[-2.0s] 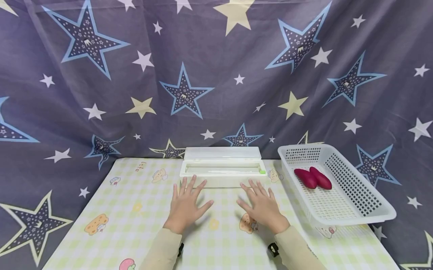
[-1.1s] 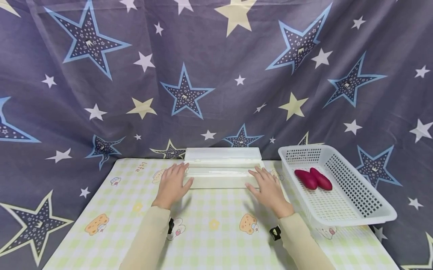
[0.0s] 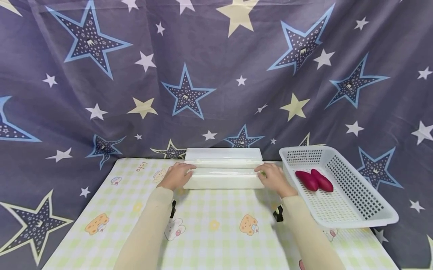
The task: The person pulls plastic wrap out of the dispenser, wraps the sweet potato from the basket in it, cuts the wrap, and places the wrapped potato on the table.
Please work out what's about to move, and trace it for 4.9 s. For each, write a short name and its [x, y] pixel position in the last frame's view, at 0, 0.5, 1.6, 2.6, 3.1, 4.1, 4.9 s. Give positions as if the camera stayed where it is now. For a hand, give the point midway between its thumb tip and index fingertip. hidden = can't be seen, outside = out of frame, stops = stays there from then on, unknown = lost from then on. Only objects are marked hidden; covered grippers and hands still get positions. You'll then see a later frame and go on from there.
left hand: [190, 168] [190, 170] [189, 169] [187, 166] [187, 166] [187, 164] [185, 158]
right hand: [251, 171] [250, 172] [250, 172] [250, 171] [249, 171] [251, 168] [252, 162]

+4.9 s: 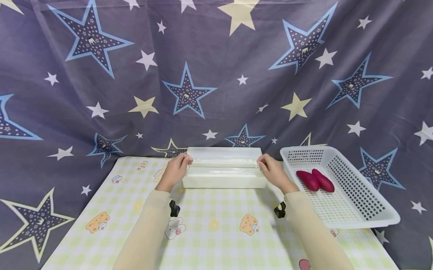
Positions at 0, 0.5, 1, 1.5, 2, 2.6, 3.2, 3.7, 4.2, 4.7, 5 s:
clear plastic wrap sheet: [225, 166] [226, 164] [225, 161] [225, 159] [226, 156] [226, 153] [227, 150] [227, 148] [227, 150] [227, 154] [226, 160]
left hand: [186, 158] [185, 155] [184, 152] [182, 149] [180, 144] [176, 139] [173, 133] [171, 131] [171, 134] [174, 139] [176, 146]
right hand: [253, 162] [254, 159] [256, 155] [259, 152] [263, 147] [266, 142] [270, 136] [272, 134] [270, 139] [268, 149] [268, 156]

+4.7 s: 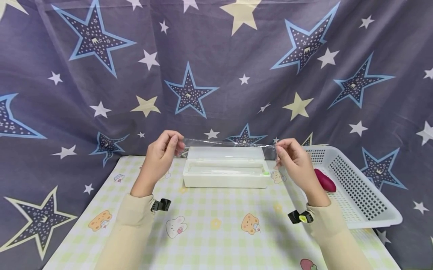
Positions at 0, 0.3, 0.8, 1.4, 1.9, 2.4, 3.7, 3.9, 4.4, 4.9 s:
clear plastic wrap sheet: [229, 154] [228, 160] [228, 169] [228, 182] [227, 191] [227, 201] [226, 210] stops
left hand: [176, 139] [178, 146] [181, 159] [184, 174] [183, 190] [188, 202] [194, 202] [195, 197] [195, 192] [194, 190]
right hand: [270, 148] [270, 156] [265, 166] [263, 178] [262, 196] [259, 212] [250, 207] [248, 200] [248, 195] [250, 192]

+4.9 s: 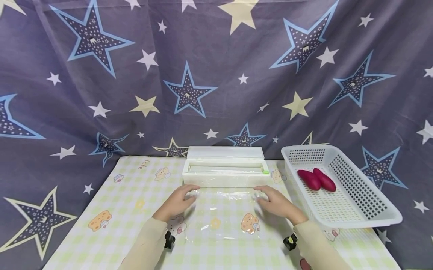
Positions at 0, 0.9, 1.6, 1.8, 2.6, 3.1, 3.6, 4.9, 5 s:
purple sweet potato: [309, 179] [309, 179] [309, 179] [309, 179] [309, 179] [309, 180] [311, 178] [310, 169] [309, 168]
left hand: [193, 190] [193, 192] [200, 197] [202, 198] [210, 199] [217, 200] [222, 202] [225, 200] [225, 200]
right hand: [250, 191] [269, 168] [290, 161] [293, 162] [304, 169] [307, 175] [307, 179] [306, 171] [305, 169]

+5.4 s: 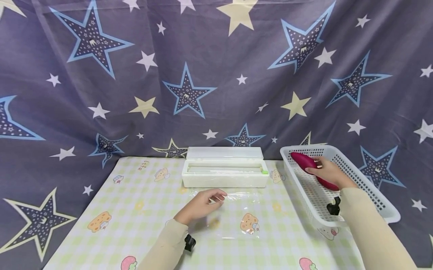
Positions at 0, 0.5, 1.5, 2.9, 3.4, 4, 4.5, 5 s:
purple sweet potato: [304, 162] [292, 159] [264, 170] [238, 197] [232, 200] [232, 210] [230, 218] [229, 221]
left hand: [220, 197] [215, 194] [212, 190] [223, 194] [222, 197] [219, 207] [218, 217] [217, 221]
right hand: [302, 163] [290, 160] [263, 170] [238, 197] [234, 200] [234, 209] [232, 218] [232, 219]

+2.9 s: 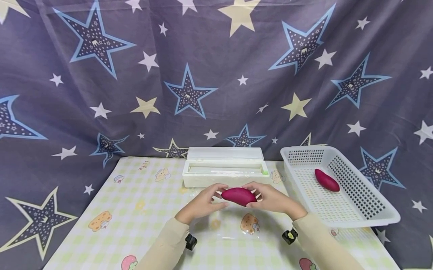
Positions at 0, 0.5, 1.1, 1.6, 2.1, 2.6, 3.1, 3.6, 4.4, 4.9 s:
purple sweet potato: [239, 197] [233, 200] [232, 210] [231, 218] [230, 221] stops
left hand: [223, 194] [222, 197] [220, 207] [219, 217] [218, 221] [217, 221] [214, 220] [203, 224] [200, 239] [201, 238]
right hand: [238, 197] [234, 200] [234, 209] [233, 217] [232, 219] [233, 219] [236, 220] [247, 229] [248, 238] [248, 236]

